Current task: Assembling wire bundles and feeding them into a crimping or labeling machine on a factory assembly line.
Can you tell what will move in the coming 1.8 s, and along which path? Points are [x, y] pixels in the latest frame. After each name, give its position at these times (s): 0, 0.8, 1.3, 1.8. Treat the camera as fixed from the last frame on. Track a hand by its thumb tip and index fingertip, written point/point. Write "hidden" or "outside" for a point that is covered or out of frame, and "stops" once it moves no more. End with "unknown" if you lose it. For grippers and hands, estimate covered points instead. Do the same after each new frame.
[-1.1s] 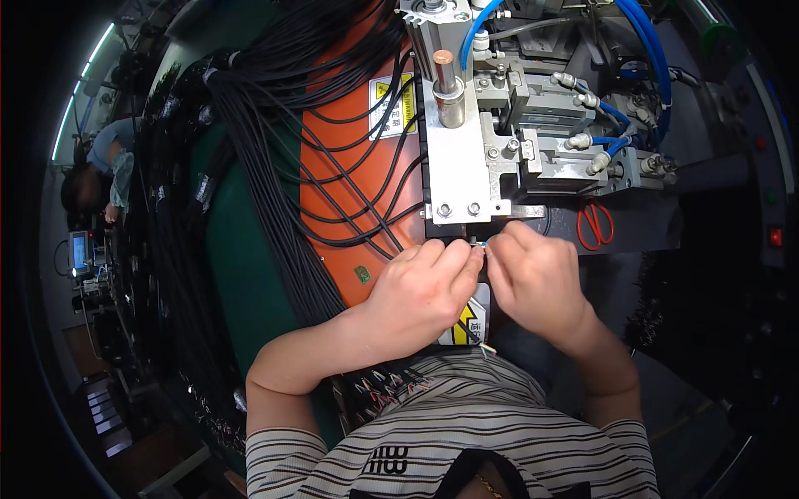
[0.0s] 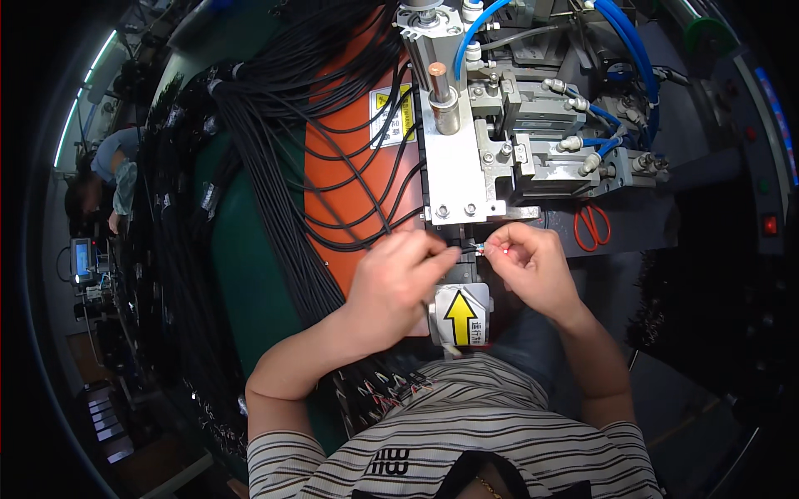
black cable with stripped colored wires: [373, 205] [355, 219] [362, 225] [364, 222]
left hand: [432, 274]/[451, 247] [460, 281]/[468, 258] [471, 282]/[463, 276] [464, 277]/[463, 277]
right hand: [488, 253]/[490, 250] [506, 254]/[485, 242] [482, 262]/[479, 237] [499, 256]/[471, 253]

